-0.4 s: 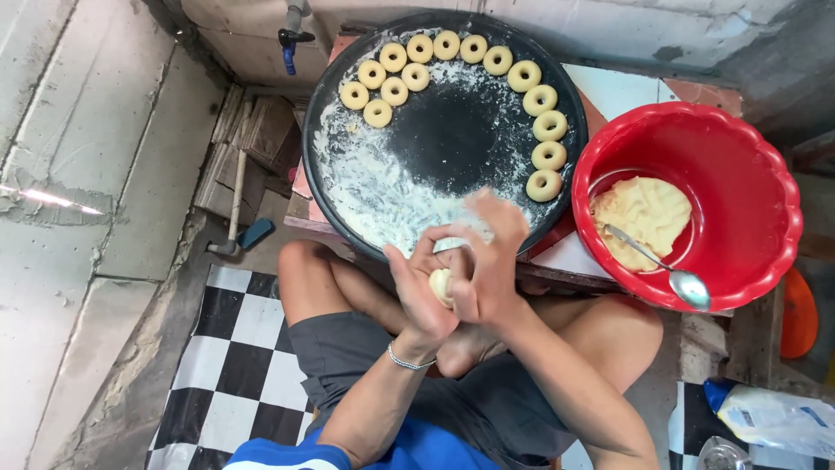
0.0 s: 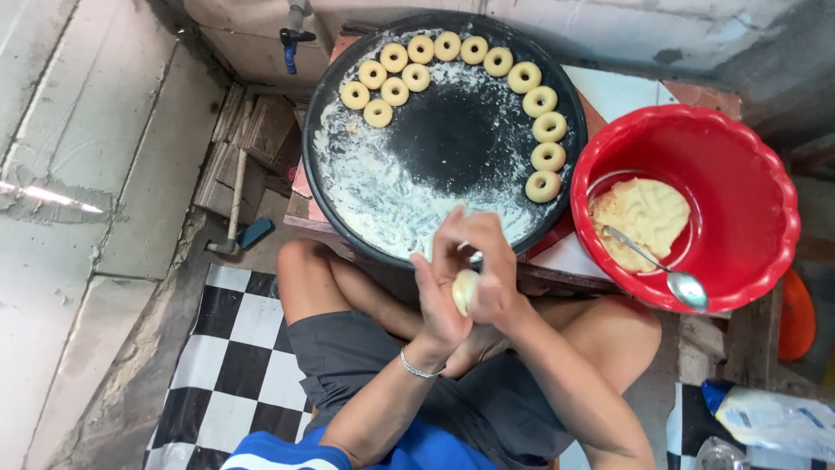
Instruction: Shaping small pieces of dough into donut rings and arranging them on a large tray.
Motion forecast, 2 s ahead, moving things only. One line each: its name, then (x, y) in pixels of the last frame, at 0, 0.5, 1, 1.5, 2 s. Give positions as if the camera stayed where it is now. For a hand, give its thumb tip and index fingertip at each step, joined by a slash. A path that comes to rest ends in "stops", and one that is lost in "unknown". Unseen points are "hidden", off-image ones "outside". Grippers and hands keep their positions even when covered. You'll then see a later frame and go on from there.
small pale dough ball: (465, 291) (471, 296) (464, 316) (471, 317) (478, 318)
left hand: (407, 255)/(461, 208) (392, 235)/(454, 206) (376, 248)/(450, 206) (391, 239)/(462, 209) (389, 244)/(457, 211)
right hand: (488, 273)/(461, 249) (497, 282)/(443, 257) (505, 334)/(440, 285) (505, 335)/(447, 307) (500, 331)/(440, 294)

